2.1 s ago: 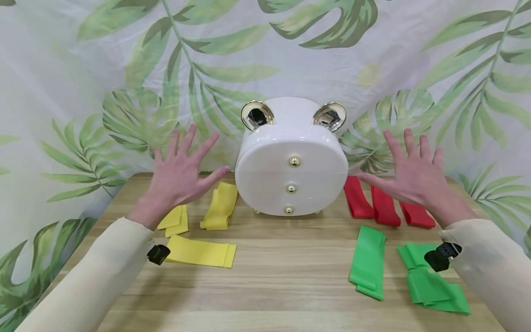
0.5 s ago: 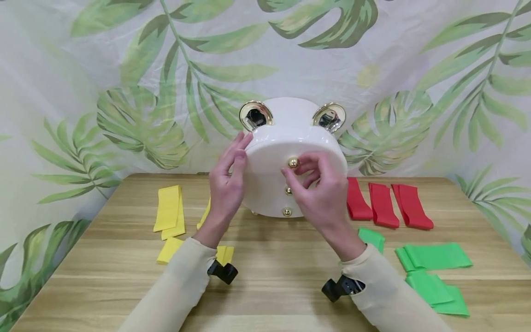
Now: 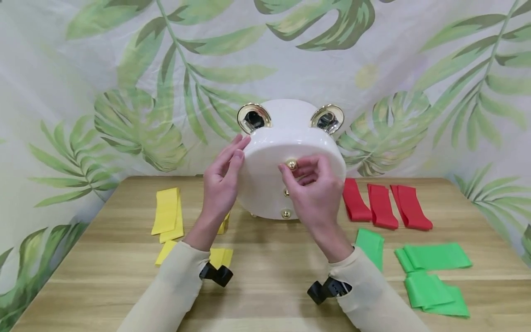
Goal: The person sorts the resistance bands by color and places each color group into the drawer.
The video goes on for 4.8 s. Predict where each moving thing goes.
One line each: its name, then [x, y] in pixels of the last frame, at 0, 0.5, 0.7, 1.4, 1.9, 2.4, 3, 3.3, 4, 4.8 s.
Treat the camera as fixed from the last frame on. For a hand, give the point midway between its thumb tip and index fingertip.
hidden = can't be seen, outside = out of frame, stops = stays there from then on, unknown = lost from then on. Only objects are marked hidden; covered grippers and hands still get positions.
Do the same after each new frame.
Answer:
white drawer with gold knob: [291, 162] [292, 164] [292, 166] [293, 177] [293, 184] [292, 189] stops
right hand: [279, 165] [280, 168] [282, 171] [283, 186] [282, 195] [281, 203] [283, 206] [312, 193] [375, 173] [351, 202]

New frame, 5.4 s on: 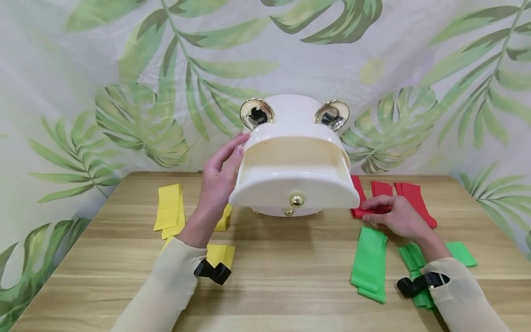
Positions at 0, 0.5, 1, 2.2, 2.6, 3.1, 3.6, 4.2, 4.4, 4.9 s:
red resistance band: [359, 197] [360, 199] [360, 194] [373, 191] [375, 191] [377, 185] [375, 167] [374, 140] [371, 128] [327, 123]
right hand: [350, 212] [349, 214] [353, 204] [372, 180] [379, 173] [382, 159] [386, 136] [390, 100] [387, 85] [338, 82]

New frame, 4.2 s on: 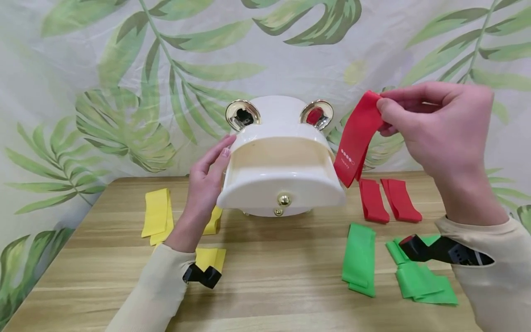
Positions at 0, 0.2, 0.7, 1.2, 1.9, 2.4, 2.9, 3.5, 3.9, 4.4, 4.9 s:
red resistance band: [357, 138] [353, 127] [310, 123] [266, 131] [257, 150] [280, 158] [292, 162] [301, 167] stops
right hand: [370, 99] [366, 85] [319, 83] [270, 96] [258, 122] [282, 139] [298, 152] [310, 159] [326, 152] [356, 163] [368, 182]

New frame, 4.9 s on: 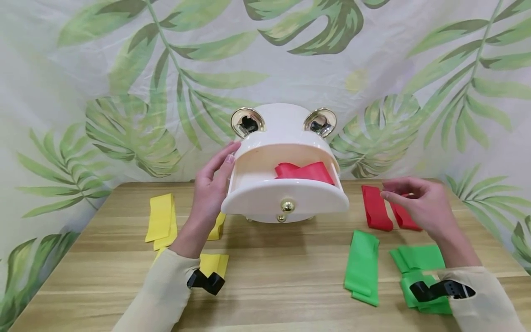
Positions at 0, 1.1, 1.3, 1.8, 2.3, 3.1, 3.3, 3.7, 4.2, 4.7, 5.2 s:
red resistance band: [377, 207] [377, 207] [373, 205] [374, 205] [373, 199] [378, 203] [378, 207] [369, 210] [364, 209] [364, 203] [366, 174]
right hand: [371, 188] [365, 219] [364, 221] [366, 223] [372, 204] [384, 186] [381, 185] [376, 185] [371, 187] [368, 178] [371, 140]

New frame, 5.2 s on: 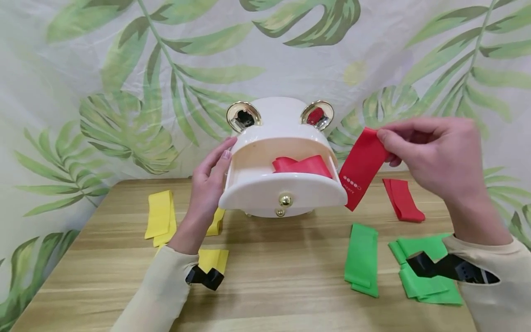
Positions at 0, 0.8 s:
red resistance band: [362, 167] [321, 123]
right hand: [369, 133] [333, 74]

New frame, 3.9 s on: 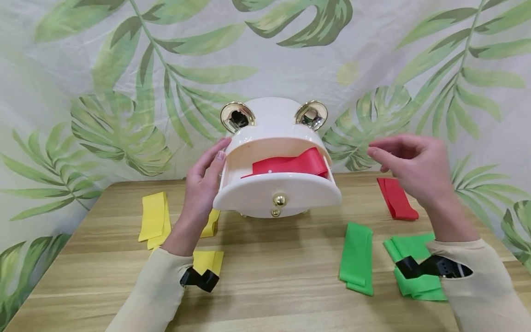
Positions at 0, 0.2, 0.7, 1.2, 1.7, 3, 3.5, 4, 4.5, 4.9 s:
red resistance band: [397, 199] [397, 199] [397, 199] [397, 199] [397, 199] [393, 199] [392, 197] [398, 202] [393, 199] [384, 205]
right hand: [357, 150] [372, 159] [390, 182] [390, 194] [389, 207] [389, 216] [390, 206] [392, 192] [393, 183] [391, 179]

